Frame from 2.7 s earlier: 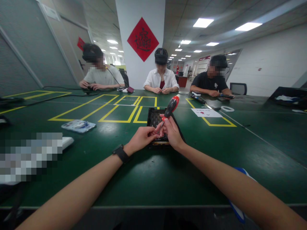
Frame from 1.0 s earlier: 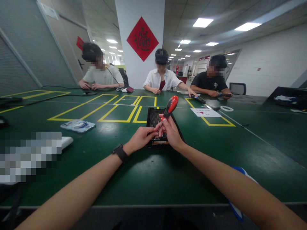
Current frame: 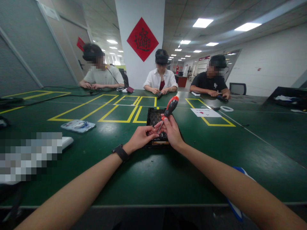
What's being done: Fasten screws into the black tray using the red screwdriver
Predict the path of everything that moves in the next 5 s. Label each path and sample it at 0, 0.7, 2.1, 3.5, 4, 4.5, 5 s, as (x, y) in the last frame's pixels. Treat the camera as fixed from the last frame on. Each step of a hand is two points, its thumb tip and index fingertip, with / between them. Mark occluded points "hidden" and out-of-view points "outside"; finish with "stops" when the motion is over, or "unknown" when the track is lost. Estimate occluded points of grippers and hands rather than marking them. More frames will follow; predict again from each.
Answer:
red and black screwdriver: (168, 112) (169, 112) (177, 110) (182, 116) (181, 116) (179, 116) (182, 118)
left hand: (159, 135)/(157, 135) (158, 134)/(158, 134) (149, 125)/(148, 123) (159, 128)/(158, 125) (157, 128)/(158, 126) (157, 129)/(159, 127) (162, 132)/(161, 127)
right hand: (166, 119)/(162, 116) (167, 119)/(163, 116) (172, 111)/(172, 109) (179, 116)/(176, 116) (178, 117)/(176, 115) (174, 119)/(172, 116) (174, 121)/(170, 119)

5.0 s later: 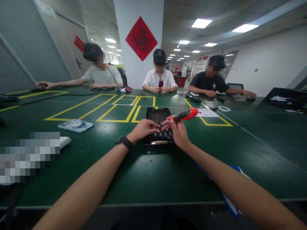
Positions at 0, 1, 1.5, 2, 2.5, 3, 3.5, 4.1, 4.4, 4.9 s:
red and black screwdriver: (179, 118) (184, 114) (184, 113) (185, 114) (186, 113) (188, 116) (188, 119) (185, 115) stops
left hand: (160, 131)/(159, 127) (164, 125)/(161, 136) (165, 126)/(162, 137) (165, 127)/(162, 137) (165, 126)/(162, 137) (165, 125)/(164, 137) (163, 127)/(161, 134) (163, 139)/(163, 137) stops
right hand: (172, 121)/(168, 119) (179, 118)/(173, 121) (179, 118)/(173, 121) (181, 118)/(175, 120) (181, 117)/(175, 120) (187, 116)/(180, 118) (185, 114)/(182, 119) (180, 116)/(177, 117) stops

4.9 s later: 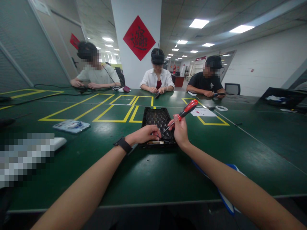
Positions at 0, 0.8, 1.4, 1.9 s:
red and black screwdriver: (182, 114) (181, 115) (179, 113) (175, 110)
left hand: (160, 139)/(161, 138) (159, 139)/(161, 137) (164, 136)/(162, 135) (165, 134)/(164, 134)
right hand: (177, 116)/(175, 117) (177, 116)/(174, 117) (173, 118)/(171, 116) (173, 117)/(168, 115)

